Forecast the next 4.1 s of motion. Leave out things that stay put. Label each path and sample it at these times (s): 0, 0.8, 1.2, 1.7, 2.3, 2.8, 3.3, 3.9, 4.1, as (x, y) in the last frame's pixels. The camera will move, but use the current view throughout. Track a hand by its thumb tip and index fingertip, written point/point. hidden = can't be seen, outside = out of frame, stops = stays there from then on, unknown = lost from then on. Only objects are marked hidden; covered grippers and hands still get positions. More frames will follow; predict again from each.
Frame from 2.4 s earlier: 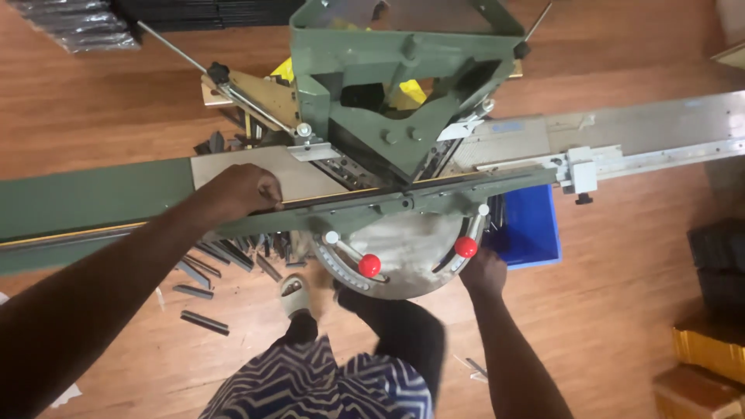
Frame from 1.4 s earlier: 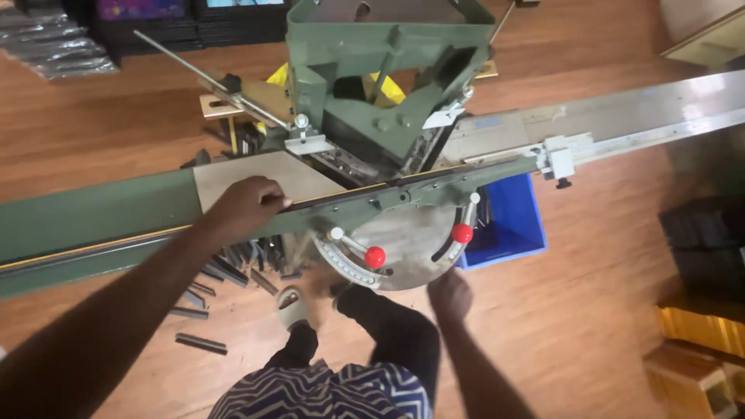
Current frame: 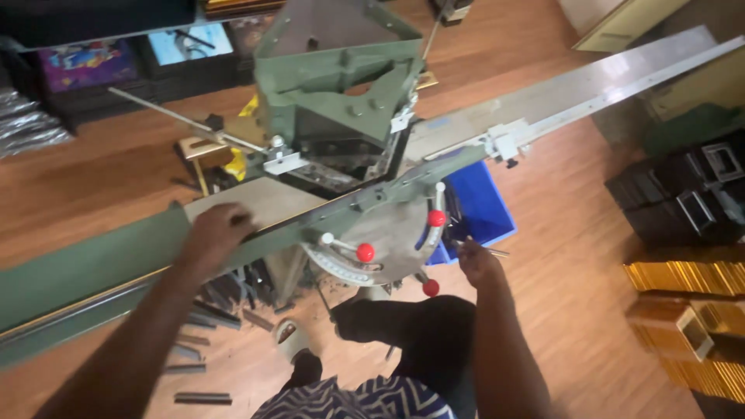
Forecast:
long black and gold moulding strip: (198, 254) (224, 240) (227, 238) (234, 244) (227, 249) (229, 248) (211, 254) (180, 266) (182, 269)
lever with red ball knob: (431, 287) (425, 283) (422, 281) (453, 246) (451, 250) (458, 227) (448, 266) (423, 290) (423, 290)
left hand: (254, 221)/(249, 216) (265, 227)/(268, 223) (276, 219)/(278, 219) (276, 227)/(278, 227) (276, 228)/(279, 228) (283, 228)/(279, 226) (281, 225)/(282, 225) (287, 211)/(269, 223) (286, 213)/(273, 221)
right hand: (474, 231)/(475, 232) (411, 285)/(420, 273) (408, 264)/(415, 264) (432, 238)/(439, 240) (432, 240)/(439, 240) (439, 226)/(443, 222) (427, 253)/(436, 255) (445, 191)/(448, 171) (450, 166)/(443, 155)

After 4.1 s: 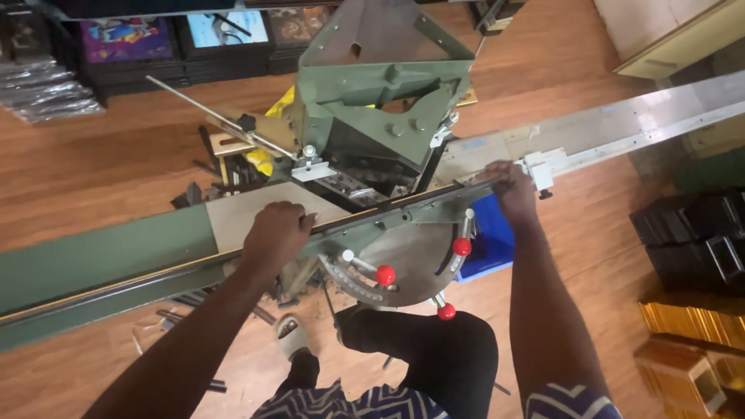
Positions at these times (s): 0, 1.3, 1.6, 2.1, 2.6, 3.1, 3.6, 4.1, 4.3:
long black and gold moulding strip: (204, 263) (217, 257) (228, 254) (243, 254) (212, 257) (189, 265) (173, 266) (211, 260) (211, 258)
lever with red ball knob: (446, 312) (448, 307) (484, 250) (481, 249) (487, 242) stops
short black moulding piece: (426, 196) (426, 196) (426, 196) (426, 196) (426, 196) (455, 173) (487, 149) (536, 193) (541, 210)
left hand: (315, 217)/(300, 223) (314, 223)/(317, 224) (316, 222)/(318, 225) (302, 234)/(298, 235) (301, 212)/(286, 225) (294, 211)/(283, 224) (295, 211)/(285, 222) stops
right hand: (491, 187)/(486, 174) (427, 287)/(438, 290) (458, 253)/(465, 246) (459, 247)/(461, 240) (478, 245)/(475, 235) (464, 170)/(454, 171) (505, 160)/(502, 156) (547, 226)/(562, 211) (548, 242)/(560, 227)

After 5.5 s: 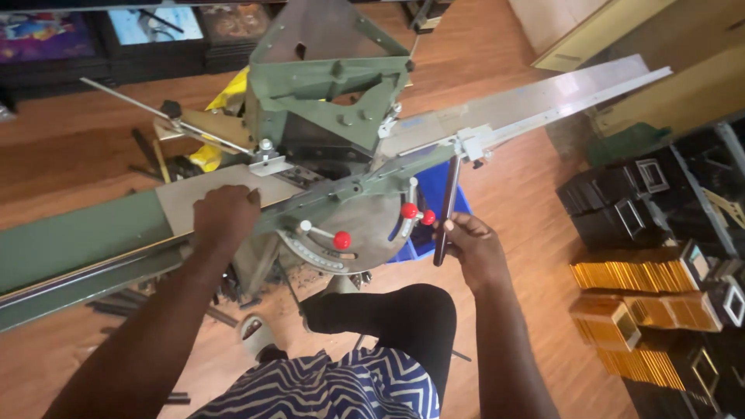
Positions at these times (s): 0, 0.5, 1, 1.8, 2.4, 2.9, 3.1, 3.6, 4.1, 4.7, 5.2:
long black and gold moulding strip: (169, 243) (162, 244) (164, 248) (187, 240) (181, 240) (184, 236) (189, 235) (186, 236) (194, 230) (198, 224) (171, 238)
short black moulding piece: (447, 212) (447, 207) (451, 104) (423, 132) (406, 149) hidden hidden hidden hidden (392, 175) (396, 164)
left hand: (257, 195)/(245, 203) (260, 192)/(249, 202) (259, 194)/(249, 206) (262, 192)/(252, 207) (264, 191)/(253, 204) (264, 189)/(255, 204) (265, 188)/(256, 203) (265, 188)/(256, 203) (261, 180)/(250, 208) stops
right hand: (449, 224)/(446, 222) (448, 217)/(441, 213) (457, 127)/(460, 115) (405, 133)/(398, 111) (415, 148)/(405, 143) (407, 160)/(396, 155) (396, 159)/(384, 149) (407, 159)/(396, 150) (408, 163)/(407, 159) (404, 167)/(401, 159) (408, 160)/(406, 156)

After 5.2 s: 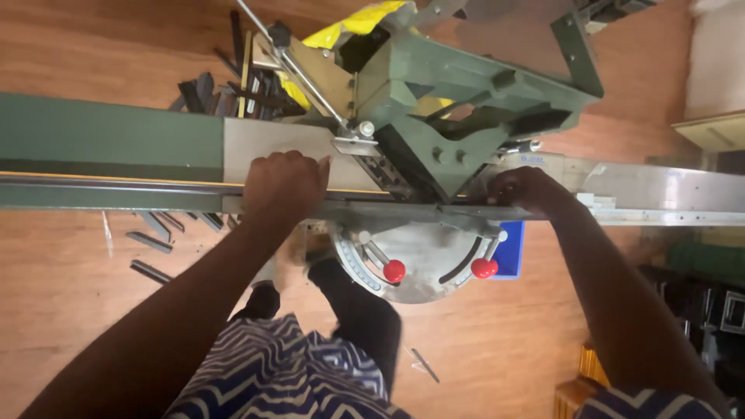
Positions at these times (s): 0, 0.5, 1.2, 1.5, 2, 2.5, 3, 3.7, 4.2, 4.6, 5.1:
long black and gold moulding strip: (198, 189) (183, 183) (197, 190) (193, 198) (197, 200) (186, 202) (224, 203) (257, 206) (268, 208) (272, 207) (275, 208)
lever with red ball knob: (491, 269) (491, 269) (491, 269) (491, 269) (491, 269) (491, 269) (487, 274) (461, 305) (482, 284) stops
short black moulding piece: (477, 200) (520, 206) (538, 200) (520, 307) (502, 267) hidden hidden hidden hidden hidden hidden
left hand: (327, 162)/(303, 181) (332, 169)/(309, 182) (333, 174)/(308, 184) (334, 180)/(311, 188) (296, 193)/(289, 189) (319, 200)/(334, 200) (326, 208)/(335, 200) (336, 206)/(332, 204) (327, 210)/(330, 206) stops
right hand: (495, 203)/(494, 196) (554, 203)/(553, 200) (558, 223)/(565, 220) (505, 326)/(504, 315) (476, 312)/(483, 300) (413, 308)/(436, 296) (463, 267)/(468, 259) (436, 286)/(446, 281) (461, 268)/(464, 264) stops

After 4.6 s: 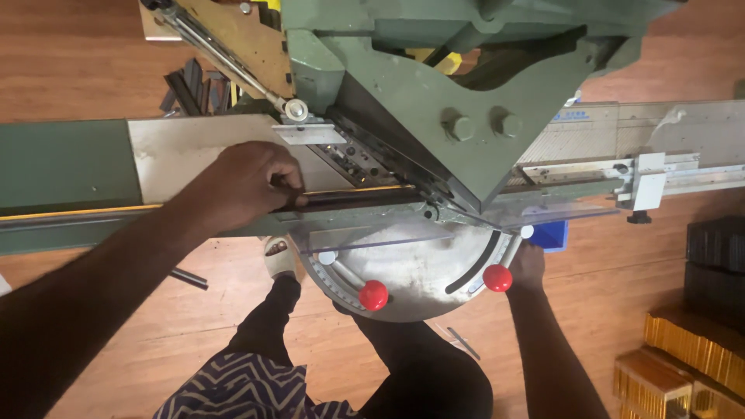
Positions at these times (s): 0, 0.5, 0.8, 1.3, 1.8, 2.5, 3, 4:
long black and gold moulding strip: (209, 207) (213, 207) (218, 204) (186, 203) (189, 200) (202, 205) (227, 197) (192, 202)
lever with red ball knob: (525, 264) (523, 265) (522, 263) (446, 311) (443, 307) (441, 309) (439, 305) (498, 266)
left hand: (296, 201)/(294, 195) (291, 198)/(294, 195) (298, 196)/(297, 192) (305, 194)/(305, 191) (318, 190)/(326, 175) (251, 198)/(262, 192) (298, 187)/(317, 185) (287, 188)/(294, 184)
right hand: (494, 245)/(498, 237) (491, 245)/(498, 243) (492, 243)/(496, 236) (432, 281)/(442, 275) (428, 285)/(438, 288) (423, 284)/(435, 288) (424, 281)/(436, 284) (475, 252)/(483, 249)

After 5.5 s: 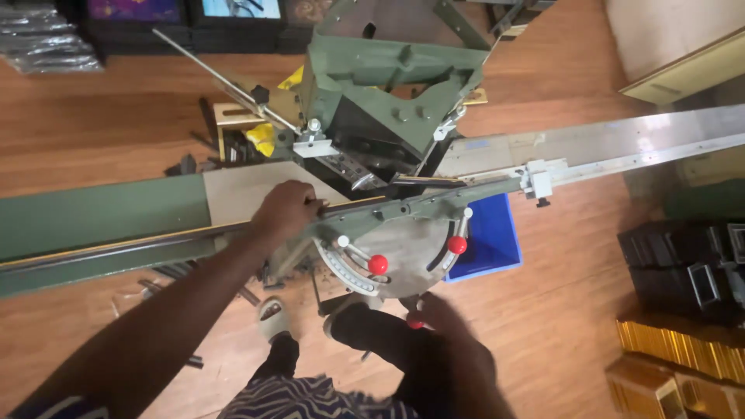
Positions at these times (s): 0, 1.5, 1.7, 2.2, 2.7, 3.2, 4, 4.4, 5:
long black and gold moulding strip: (198, 235) (207, 222) (201, 224) (231, 221) (238, 215) (237, 212) (233, 215) (231, 213) (196, 221)
lever with red ball knob: (417, 320) (408, 311) (408, 311) (409, 310) (411, 308) (455, 267) (466, 250) (467, 246) (421, 297)
short black moulding piece: (428, 182) (509, 250) (476, 236) hidden hidden hidden hidden hidden hidden
left hand: (325, 205)/(311, 206) (274, 206)/(271, 200) (251, 215)/(250, 212) (304, 204)/(303, 199) (297, 206)/(294, 203) stops
right hand: (416, 302)/(420, 283) (513, 268)/(503, 266) (487, 265)/(484, 265) (402, 297)/(407, 290) (403, 284)/(410, 285) (437, 251)/(446, 254) (444, 241)/(451, 240) (445, 236)/(453, 235) (418, 277)/(425, 279)

